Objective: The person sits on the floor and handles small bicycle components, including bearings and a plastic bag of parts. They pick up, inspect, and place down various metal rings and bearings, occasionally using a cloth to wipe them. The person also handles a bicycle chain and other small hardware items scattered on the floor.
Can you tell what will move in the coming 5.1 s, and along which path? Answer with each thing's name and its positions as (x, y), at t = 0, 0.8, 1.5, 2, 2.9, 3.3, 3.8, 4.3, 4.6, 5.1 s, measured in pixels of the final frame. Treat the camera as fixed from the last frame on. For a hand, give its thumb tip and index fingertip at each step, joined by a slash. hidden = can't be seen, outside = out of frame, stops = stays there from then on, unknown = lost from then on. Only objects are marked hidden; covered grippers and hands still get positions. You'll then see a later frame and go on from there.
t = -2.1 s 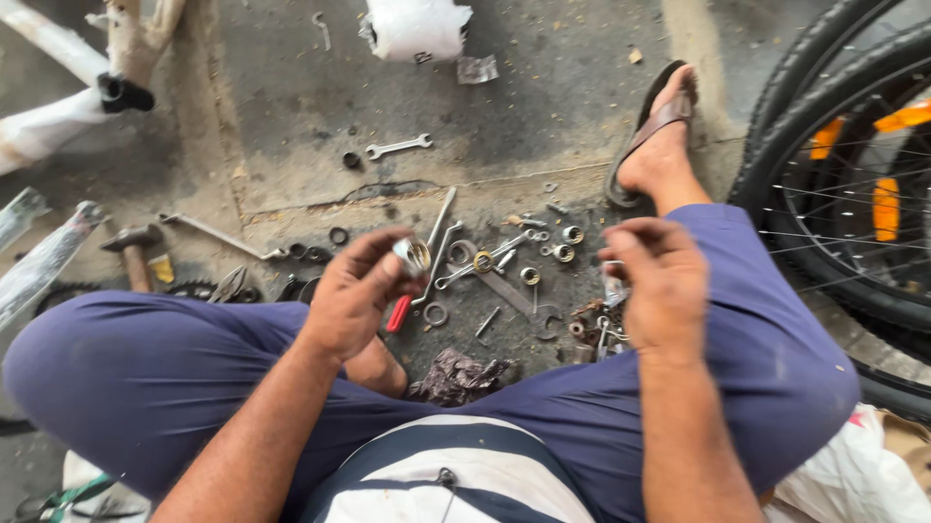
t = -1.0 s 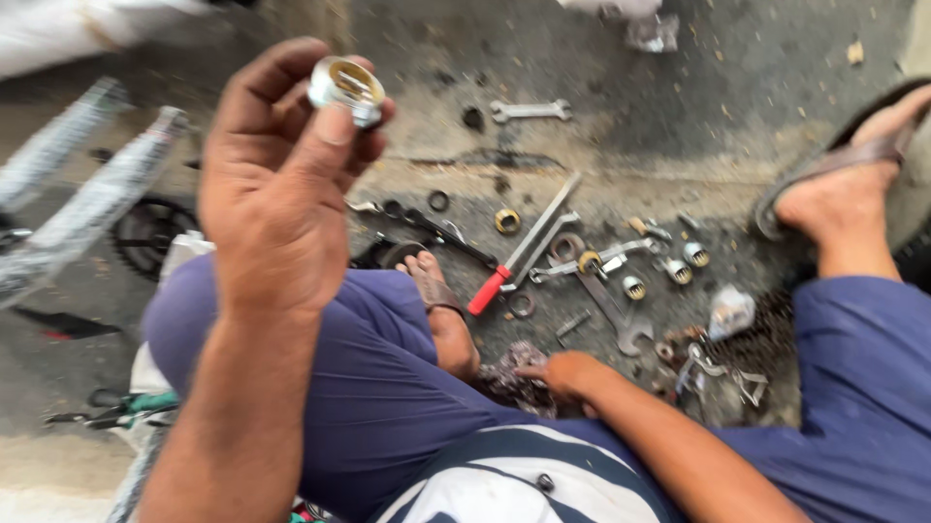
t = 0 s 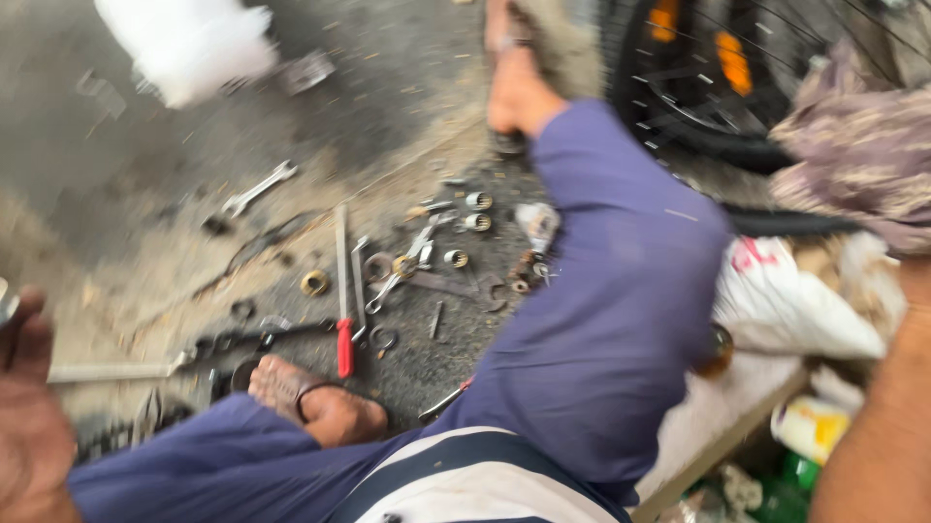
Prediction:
silver threaded bearing cup: hidden hidden (316, 319) (439, 336) (431, 388) (684, 256) (632, 239) hidden hidden hidden
purple patterned rag: (861, 153) (576, 348) stops
left hand: outside/(8, 310) (215, 208)/(214, 188) (325, 349)/(323, 300) (435, 359)/(441, 304) (412, 418)/(423, 342) (373, 354)/(368, 317) (364, 343)/(348, 316) (379, 305)/(360, 285) (380, 311)/(361, 294) (379, 314)/(362, 296)
right hand: (912, 171)/(916, 150) (572, 295)/(582, 300) (607, 279)/(608, 276) (665, 267)/(666, 246) (457, 410)/(443, 359) (670, 282)/(721, 241) (626, 236)/(642, 213) (465, 234)/(467, 202) (460, 226)/(469, 192) (439, 264)/(431, 243)

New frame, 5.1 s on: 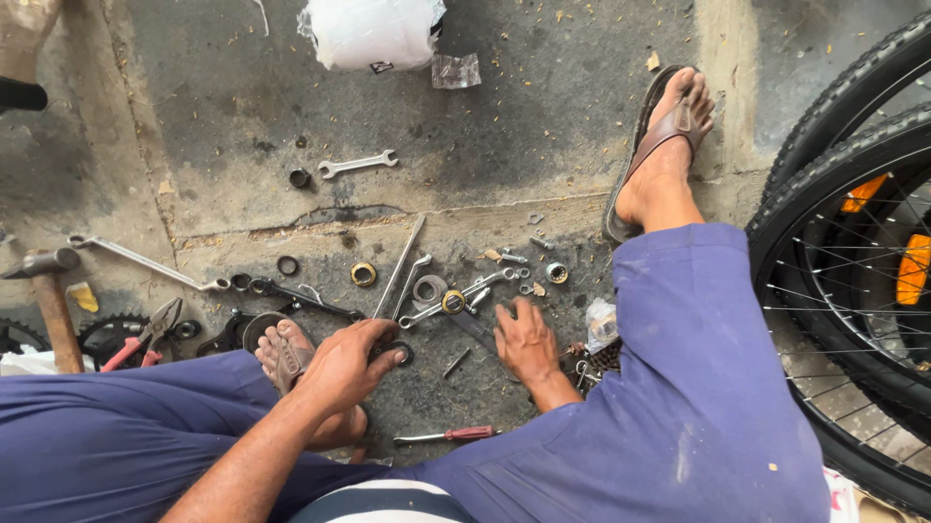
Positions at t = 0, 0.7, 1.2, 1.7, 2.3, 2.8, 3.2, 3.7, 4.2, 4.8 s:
silver threaded bearing cup: (508, 308) hidden hidden (714, 380) (719, 386) (719, 386) hidden hidden hidden hidden
silver threaded bearing cup: (557, 272) hidden hidden (725, 395) (719, 402) (719, 402) hidden hidden hidden hidden
small clear plastic bag of parts: (601, 323) (601, 323) (601, 323) (601, 323) (602, 329) (603, 335) (745, 394) (421, 332) (395, 300) (387, 285)
left hand: (406, 353)/(400, 323) (401, 349)/(392, 320) (417, 338)/(406, 304) (410, 338)/(401, 305) (396, 349)/(389, 317) (394, 358)/(388, 323) (373, 363)/(383, 319) (355, 411)/(372, 360) (341, 348)/(361, 312) (307, 300)/(329, 286)
right hand: (488, 321)/(490, 297) (563, 316)/(573, 294) (705, 355)/(730, 345) (715, 373)/(739, 368) (635, 338)/(666, 342) (624, 356)/(635, 340) (820, 467)/(823, 431) (431, 349)/(411, 321) (392, 341)/(385, 322) (411, 321)/(411, 309)

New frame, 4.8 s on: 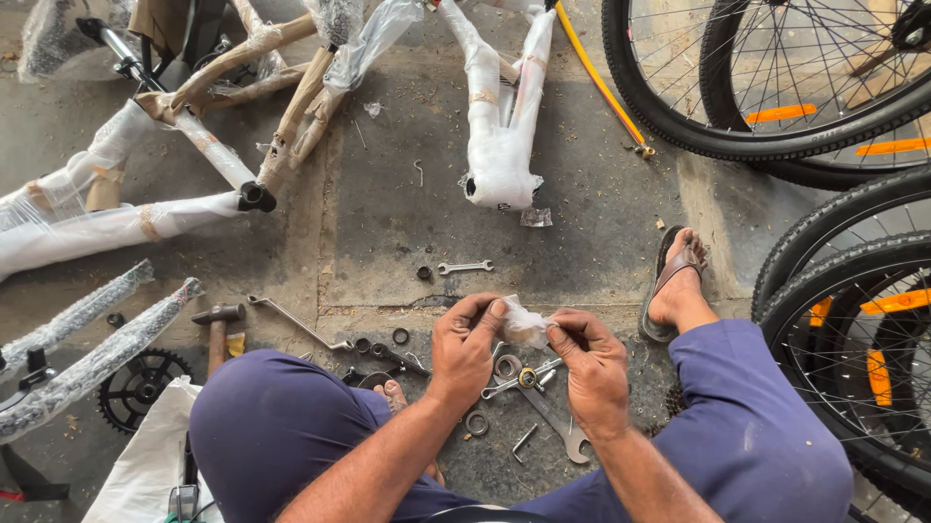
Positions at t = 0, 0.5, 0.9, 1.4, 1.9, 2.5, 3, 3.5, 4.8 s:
small clear plastic bag of parts: (522, 321) (524, 322) (509, 328) (518, 320) (518, 332) (518, 337) (523, 337) (522, 330) (541, 331)
left hand: (501, 304)/(508, 302) (515, 317)/(520, 308) (496, 296)/(505, 293) (518, 316)/(509, 319) (517, 323)/(510, 313) (520, 336)/(508, 321) (518, 336)/(506, 326) (498, 334)/(491, 317) (516, 319)/(531, 311)
right hand: (553, 332)/(553, 324) (536, 337)/(537, 329) (525, 342)/(525, 339) (529, 341)/(535, 332) (540, 336)/(536, 338) (536, 342)/(532, 347) (541, 338)/(531, 342) (553, 336)/(560, 339) (563, 326)/(550, 315)

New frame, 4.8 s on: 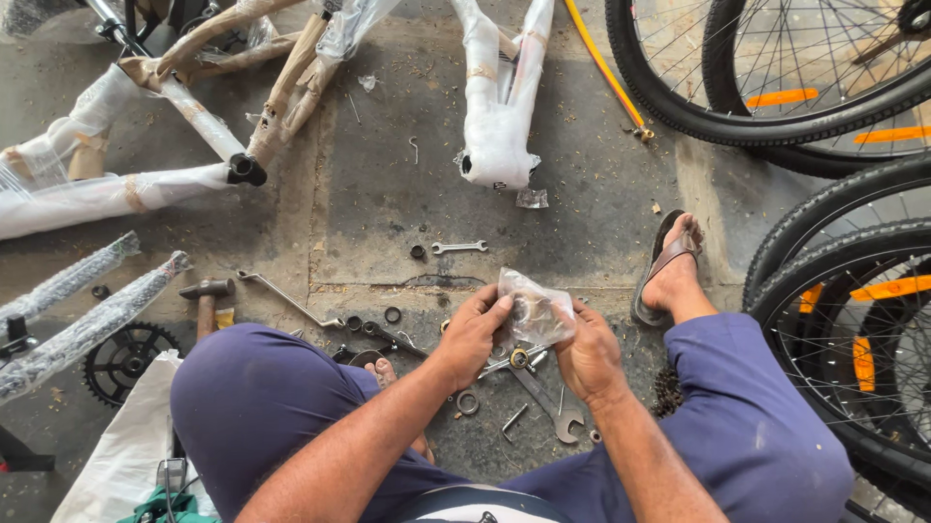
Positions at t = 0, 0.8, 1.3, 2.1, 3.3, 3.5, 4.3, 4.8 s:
small clear plastic bag of parts: (534, 311) (524, 310) (525, 323) (516, 318) (503, 329) (512, 356) (548, 372) (553, 369)
left hand: (510, 297)/(525, 289) (487, 280)/(506, 279) (501, 293)/(522, 292) (494, 287)/(519, 284) (492, 297)/(517, 302) (491, 314)/(520, 320) (512, 331)/(547, 335) (523, 338)/(550, 334)
right hand: (556, 304)/(544, 294) (525, 321)/(526, 300) (529, 349)/(534, 304) (525, 362)/(547, 306) outside (880, 499)/outside (545, 384)/(564, 354) (548, 374)/(566, 352)

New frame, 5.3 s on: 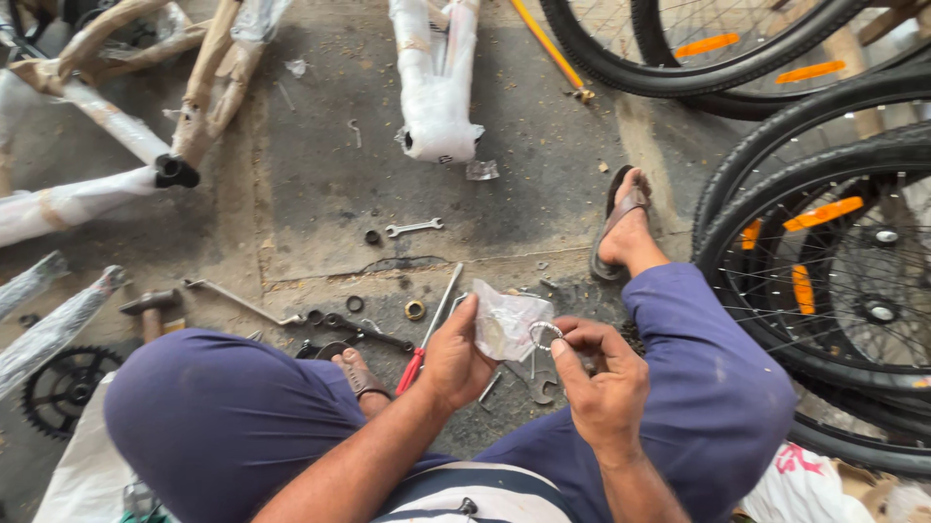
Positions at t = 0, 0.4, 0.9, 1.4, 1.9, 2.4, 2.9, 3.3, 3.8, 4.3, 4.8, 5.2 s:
small clear plastic bag of parts: (508, 323) (509, 324) (508, 326) (509, 332) (508, 329) (509, 330) (508, 327) (511, 326) (505, 326) (500, 324) (497, 327) (497, 344)
ball bearing retainer rings: (545, 336) (550, 334) (544, 348) (552, 348) (560, 348) (567, 349) (562, 343) (566, 355) (564, 361) (564, 368) (573, 373) (591, 392)
right hand: (558, 345)/(564, 341) (574, 338)/(581, 325) (528, 353)/(533, 334) (503, 341)/(528, 319) (524, 359)/(536, 348) (538, 349)/(550, 344) (566, 343)/(571, 338) (563, 346)/(563, 333) (570, 353)/(549, 329) (592, 342)/(548, 330) (590, 369)/(563, 330) (574, 379)/(567, 368)

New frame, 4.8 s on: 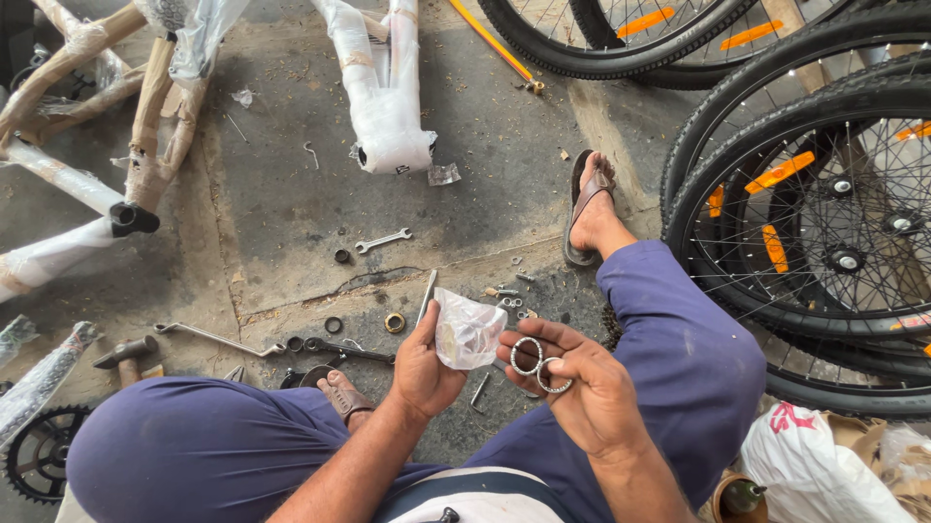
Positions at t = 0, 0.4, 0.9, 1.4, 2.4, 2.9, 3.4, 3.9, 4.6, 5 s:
small clear plastic bag of parts: (467, 330) (467, 347) (479, 339) (485, 331) (481, 329) (489, 333) (485, 333) (481, 336) (378, 343) (373, 349)
ball bearing retainer rings: (540, 366) (558, 383) (544, 366) (532, 352) (527, 346) (524, 351) (529, 345) (539, 352) (681, 344) (613, 374)
left hand: (430, 303)/(472, 297) (436, 307)/(467, 310) (445, 309)/(486, 306) (445, 306)/(487, 300) (442, 306)/(481, 299) (448, 311)/(486, 304) (444, 311)/(491, 303) (443, 310)/(488, 301) (372, 304)/(397, 313) (365, 312)/(390, 317)
right hand: (556, 360)/(525, 326) (540, 372)/(532, 362) (470, 354)/(482, 337) (494, 349)/(498, 340) (528, 341)/(513, 339) (520, 343)/(507, 344) (542, 343)/(522, 341) (555, 345)/(534, 351) (687, 346)/(674, 344) (614, 364)/(602, 364)

